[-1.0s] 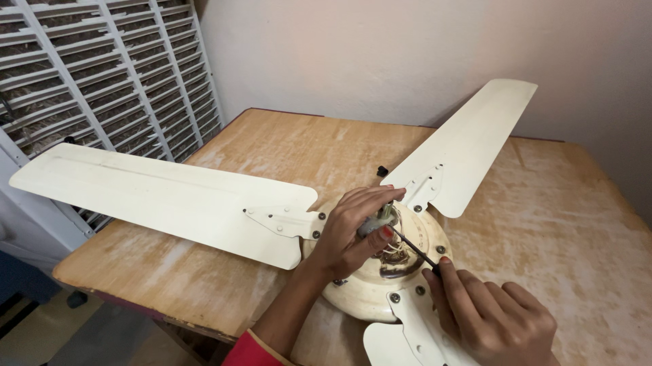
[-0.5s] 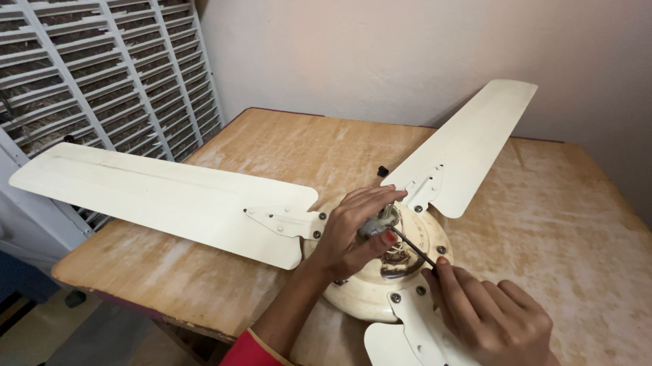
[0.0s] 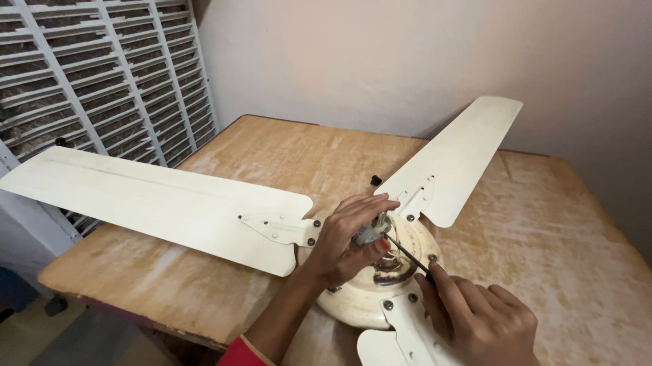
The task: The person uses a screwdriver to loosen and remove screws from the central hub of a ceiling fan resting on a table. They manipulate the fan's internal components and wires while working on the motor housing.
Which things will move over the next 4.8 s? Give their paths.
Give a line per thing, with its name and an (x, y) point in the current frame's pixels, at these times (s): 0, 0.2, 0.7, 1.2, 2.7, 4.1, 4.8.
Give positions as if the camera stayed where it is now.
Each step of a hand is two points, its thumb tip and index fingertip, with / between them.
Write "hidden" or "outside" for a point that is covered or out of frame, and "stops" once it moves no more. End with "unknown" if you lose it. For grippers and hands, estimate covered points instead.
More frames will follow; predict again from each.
left hand: (390, 246)/(391, 202) (398, 255)/(392, 201) (374, 253)/(396, 201) (368, 253)/(395, 200) (371, 251)/(395, 204) (371, 250)/(399, 203) (379, 252)/(393, 192)
right hand: (427, 279)/(439, 268) (425, 276)/(438, 263) (445, 288)/(438, 259) (441, 289)/(432, 264) (437, 290)/(430, 266) (433, 285)/(427, 261) (435, 287)/(432, 261)

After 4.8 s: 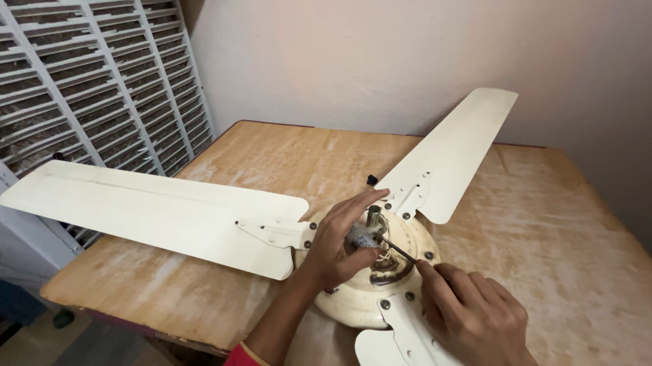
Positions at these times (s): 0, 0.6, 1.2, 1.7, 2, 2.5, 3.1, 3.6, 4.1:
left hand: (372, 253)/(383, 193) (372, 254)/(388, 199) (368, 230)/(381, 195) (372, 222)/(381, 195) (377, 235)/(385, 201) (376, 244)/(384, 208) (367, 245)/(385, 204) stops
right hand: (430, 285)/(426, 260) (429, 287)/(428, 268) (433, 292)/(426, 267) (429, 281)/(426, 262) (433, 283)/(427, 260) (431, 279)/(424, 264) (423, 274)/(436, 258) (415, 277)/(434, 260) (430, 284)/(440, 257)

